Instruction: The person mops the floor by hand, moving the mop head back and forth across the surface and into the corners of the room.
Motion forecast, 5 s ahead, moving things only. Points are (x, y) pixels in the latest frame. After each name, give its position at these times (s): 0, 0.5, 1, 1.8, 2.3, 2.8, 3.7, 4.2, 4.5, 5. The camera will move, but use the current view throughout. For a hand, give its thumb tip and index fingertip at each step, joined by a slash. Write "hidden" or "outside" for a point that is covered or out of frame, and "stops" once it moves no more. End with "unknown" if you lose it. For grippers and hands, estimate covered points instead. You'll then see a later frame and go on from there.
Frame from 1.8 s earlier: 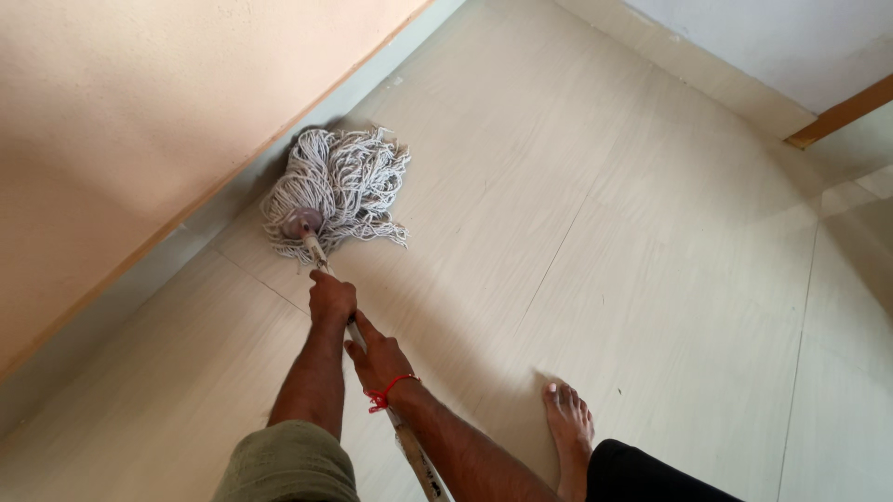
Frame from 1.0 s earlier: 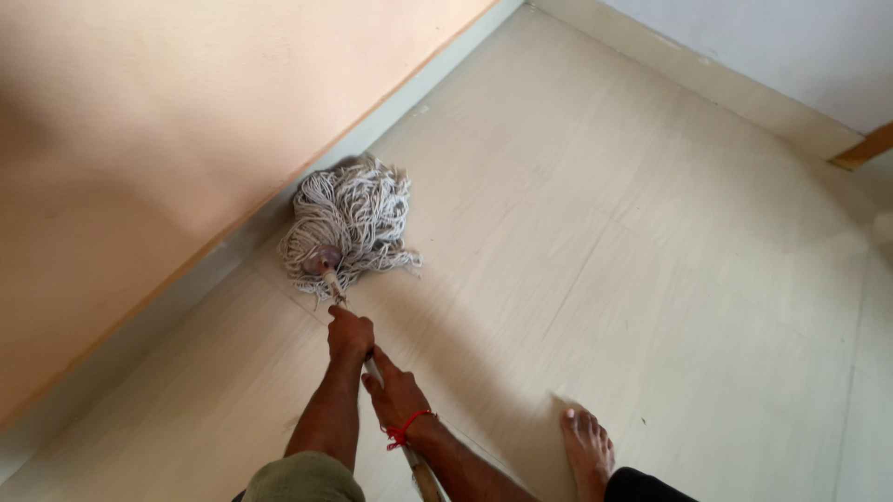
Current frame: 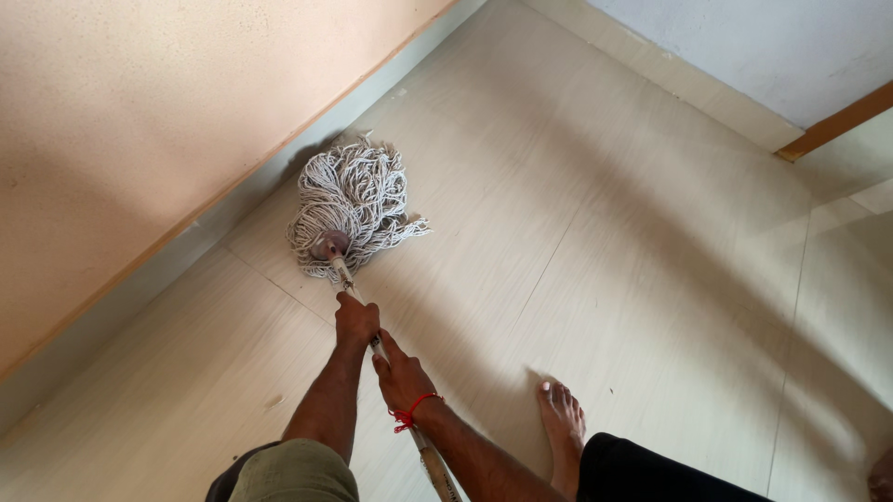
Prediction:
white string mop with pink cap and long handle: (332, 247) (335, 242) (343, 243) (263, 281) (255, 253) (311, 189) (370, 150) (404, 127) (404, 119) (419, 106)
left hand: (370, 305)/(343, 298) (371, 303)/(345, 293) (382, 307)/(356, 295) (316, 337)/(289, 331) (313, 303)/(283, 303) (357, 244)/(323, 243) (397, 220)/(364, 196) unknown
right hand: (377, 357)/(382, 329) (377, 354)/(382, 330) (386, 356)/(394, 328) (320, 404)/(322, 366) (311, 369)/(319, 331) (358, 297)/(363, 268) (406, 242)/(406, 223) (435, 221)/(436, 204) (434, 211)/(434, 197) (448, 178)/(449, 166)

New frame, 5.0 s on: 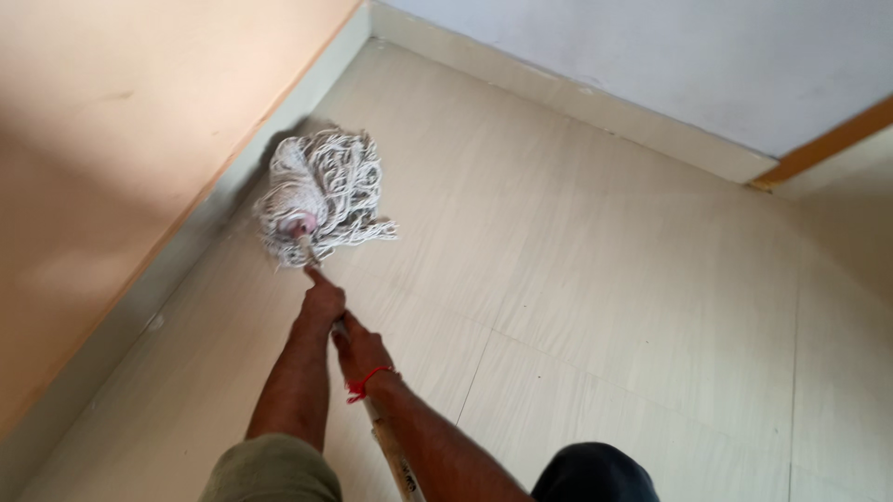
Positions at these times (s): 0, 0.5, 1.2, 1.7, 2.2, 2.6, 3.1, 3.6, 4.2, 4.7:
white string mop with pink cap and long handle: (301, 226) (326, 213) (325, 209) (315, 201) (314, 243) (329, 261) (278, 197) (275, 253) (405, 244) (443, 274)
left hand: (335, 292)/(298, 269) (360, 286)/(324, 257) (358, 281)/(323, 252) (345, 273)/(308, 246) (356, 311)/(328, 296) (358, 328)/(332, 317) (315, 263)/(279, 250) (314, 321)/(284, 310) (425, 311)/(395, 290) (445, 342)/(423, 323)
right hand: (335, 332)/(338, 309) (358, 331)/(362, 306) (359, 321)/(362, 300) (343, 318)/(344, 291) (342, 386)/(349, 343) (345, 413)/(358, 366) (296, 335)/(307, 292) (296, 403)/(310, 358) (406, 388)/(421, 352) (428, 423)/(447, 385)

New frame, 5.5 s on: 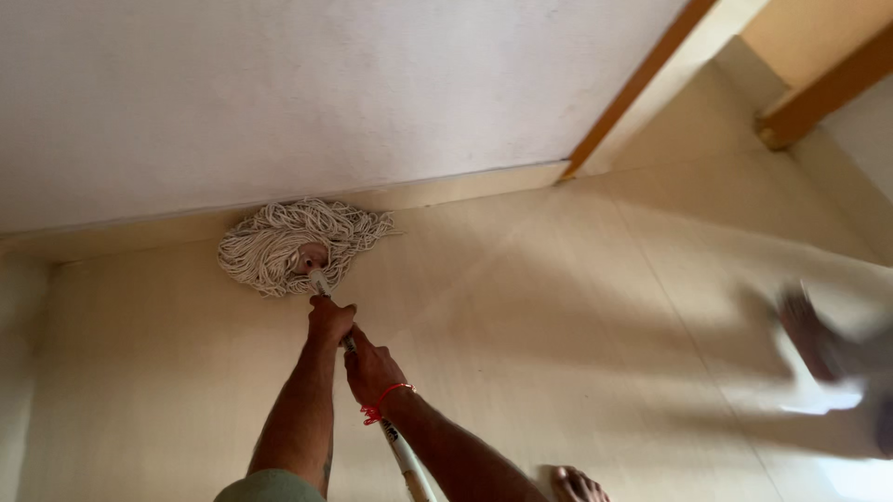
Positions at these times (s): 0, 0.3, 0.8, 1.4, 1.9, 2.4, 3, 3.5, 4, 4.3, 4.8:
white string mop with pink cap and long handle: (311, 259) (367, 248) (270, 295) (234, 306) (214, 313) (219, 305) (224, 311) (231, 310) (226, 310) (203, 315) (251, 296)
left hand: (354, 307)/(319, 304) (401, 297)/(377, 296) (323, 336)/(297, 341) (297, 347)/(270, 352) (280, 350)/(252, 357) (282, 346)/(251, 352) (283, 354)/(257, 357) (288, 354)/(259, 356) (285, 354)/(258, 355) (267, 357)/(237, 359) (307, 332)/(274, 337)
right hand: (349, 353)/(346, 324) (403, 344)/(398, 327) (319, 393)/(313, 370) (289, 409)/(283, 379) (268, 416)/(263, 388) (264, 413)/(259, 385) (268, 418)/(265, 393) (272, 419)/(270, 394) (262, 413)/(260, 399) (245, 418)/(245, 404) (295, 399)/(292, 383)

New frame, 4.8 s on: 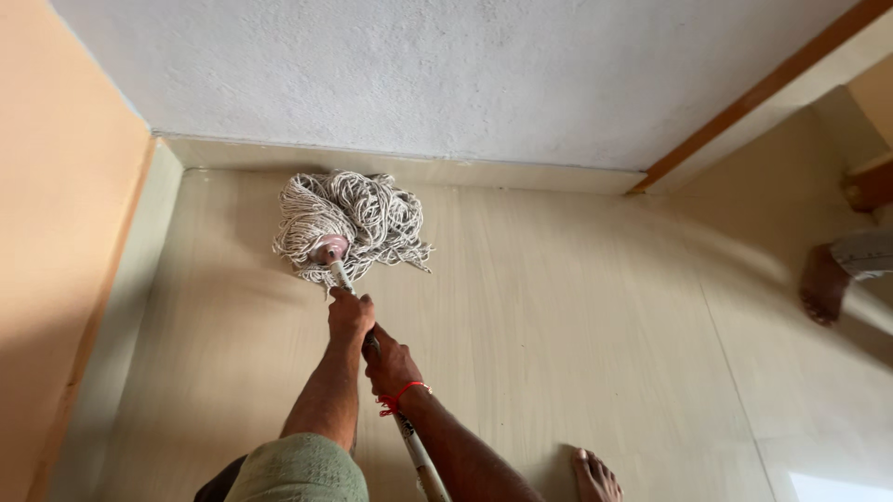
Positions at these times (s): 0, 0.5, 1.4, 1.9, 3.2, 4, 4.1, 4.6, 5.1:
white string mop with pink cap and long handle: (331, 251) (395, 250) (409, 243) (397, 237) (518, 248) (483, 248) (509, 247) (445, 248) (511, 243)
left hand: (367, 296)/(336, 296) (420, 305)/(391, 286) (429, 294)/(398, 278) (420, 288)/(384, 271) (528, 300)/(504, 292) (496, 297)/(462, 283) (519, 299)/(487, 282) (458, 297)/(437, 292) (521, 294)/(493, 282)
right hand: (367, 345)/(362, 332) (430, 337)/(426, 315) (442, 312)/(439, 303) (437, 308)/(433, 293) (536, 334)/(539, 315) (507, 323)/(507, 307) (528, 320)/(528, 306) (469, 330)/(474, 309) (529, 320)/(534, 303)

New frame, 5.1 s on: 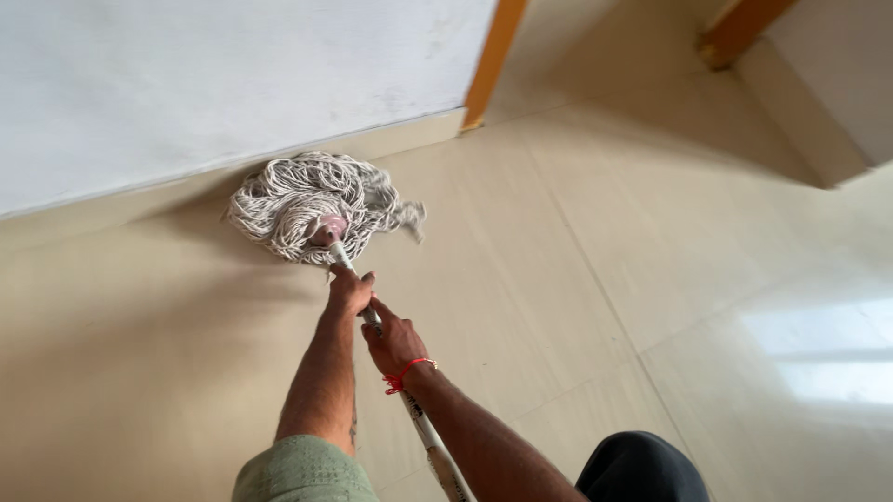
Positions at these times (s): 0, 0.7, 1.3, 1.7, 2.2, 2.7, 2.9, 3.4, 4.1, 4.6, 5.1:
white string mop with pink cap and long handle: (329, 230) (264, 270) (312, 249) (234, 288) (210, 279) (272, 276) (222, 309) (171, 331) (113, 316) (129, 354) (29, 328)
left hand: (373, 274)/(339, 272) (317, 312)/(290, 310) (360, 293)/(333, 290) (301, 322)/(265, 323) (267, 317)/(236, 315) (322, 315)/(289, 308) (282, 342)/(246, 340) (234, 355)/(213, 358) (196, 324)/(194, 329) (207, 361)/(196, 367) (129, 338)/(131, 342)
right hand: (367, 329)/(371, 300) (316, 368)/(316, 333) (352, 353)/(355, 319) (295, 380)/(292, 354) (255, 357)/(259, 343) (302, 362)/(305, 339) (262, 395)/(265, 368) (240, 426)/(234, 382) (211, 383)/(183, 342) (228, 427)/(200, 378) (137, 408)/(107, 362)

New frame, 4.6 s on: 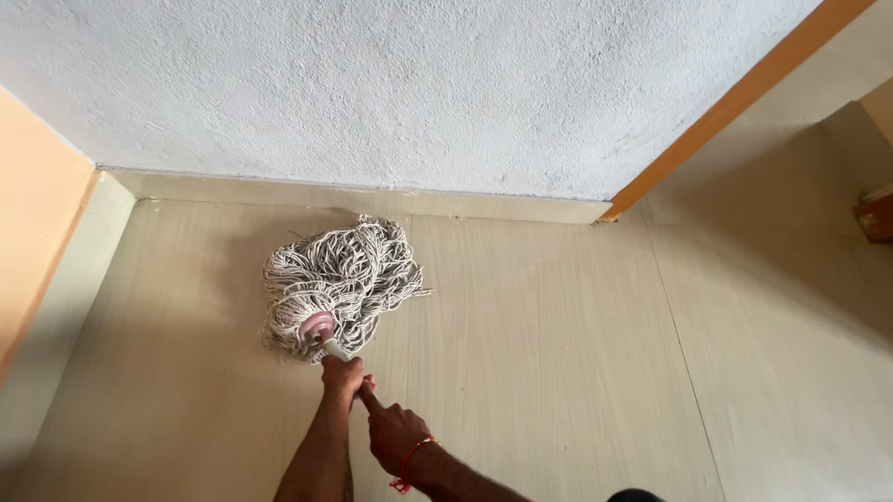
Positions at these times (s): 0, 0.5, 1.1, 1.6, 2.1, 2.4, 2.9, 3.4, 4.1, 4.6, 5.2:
white string mop with pink cap and long handle: (318, 328) (271, 279) (302, 320) (417, 299) (437, 306) (436, 303) (445, 315) (439, 305) (336, 317) (358, 295) (339, 300)
left hand: (357, 358)/(345, 359) (313, 313)/(311, 316) (335, 361)/(305, 357) (434, 333)/(406, 328) (443, 341)/(419, 332) (445, 343)/(423, 335) (454, 352)/(431, 345) (445, 343)/(422, 335) (360, 338)/(335, 345) (389, 328)/(359, 325) (368, 325)/(341, 328)
right hand: (376, 430)/(369, 374) (321, 378)/(316, 329) (340, 423)/(343, 384) (431, 402)/(439, 371) (447, 408)/(455, 373) (453, 414)/(459, 378) (454, 417)/(463, 378) (447, 404)/(458, 370) (367, 413)/(368, 376) (378, 398)/(383, 365) (355, 393)/(359, 360)

